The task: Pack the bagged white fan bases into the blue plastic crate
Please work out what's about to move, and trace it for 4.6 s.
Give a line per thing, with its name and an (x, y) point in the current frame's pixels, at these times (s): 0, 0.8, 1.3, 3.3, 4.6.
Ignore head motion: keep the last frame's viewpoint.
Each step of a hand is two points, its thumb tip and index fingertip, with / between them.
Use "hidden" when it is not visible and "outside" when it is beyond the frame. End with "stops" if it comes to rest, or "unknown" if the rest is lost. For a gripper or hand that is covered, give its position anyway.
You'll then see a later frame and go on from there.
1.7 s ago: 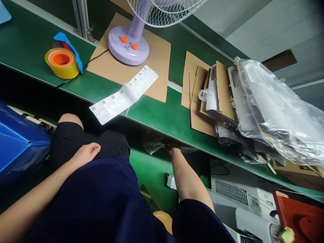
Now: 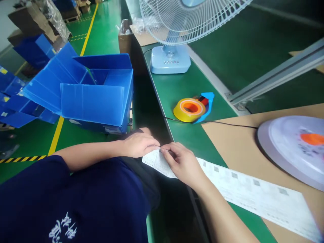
long white label strip: (228, 184) (242, 187) (248, 190) hidden (168, 139)
small white label: hidden hidden (179, 150) hidden (109, 130)
left hand: (158, 148)/(161, 149) (172, 145)/(170, 148) (186, 141)/(184, 140) unknown
right hand: (163, 148)/(161, 152) (179, 144)/(174, 146) unknown

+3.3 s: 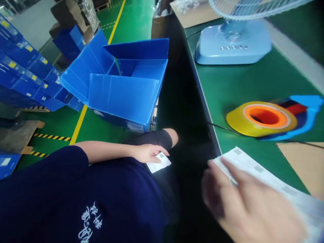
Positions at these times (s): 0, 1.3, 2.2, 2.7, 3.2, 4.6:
blue plastic crate with flaps: (124, 88) (124, 88) (124, 88) (119, 88) (112, 94) (118, 93)

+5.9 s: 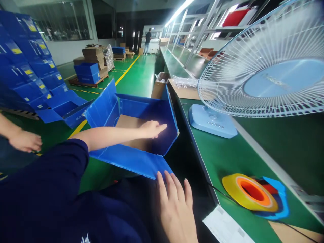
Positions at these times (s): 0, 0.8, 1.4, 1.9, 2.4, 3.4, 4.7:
blue plastic crate with flaps: (137, 132) (126, 137) (160, 141) (160, 141) (160, 141) (160, 141) (136, 145)
long white label strip: (228, 228) (228, 228) outside outside outside outside outside
left hand: (168, 127)/(159, 134) (134, 180)/(140, 154) (218, 203)/(211, 188) outside outside outside (226, 140)/(210, 132)
right hand: (163, 190)/(159, 173) outside/(165, 229) outside outside outside unknown

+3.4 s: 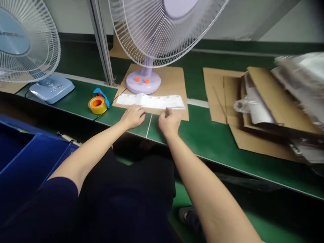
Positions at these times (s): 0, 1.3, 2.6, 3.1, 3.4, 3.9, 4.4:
blue plastic crate with flaps: (28, 159) (16, 197) (13, 191) (28, 187) (39, 183) (27, 190) (19, 195)
left hand: (144, 115)/(145, 112) (32, 111)/(30, 115) (78, 164)/(63, 161) (89, 168)/(75, 163) (94, 165)/(82, 159) (90, 172)/(78, 168) (76, 184)/(62, 186)
right hand: (163, 113)/(165, 109) (149, 118)/(150, 115) (151, 118)/(153, 116) unknown

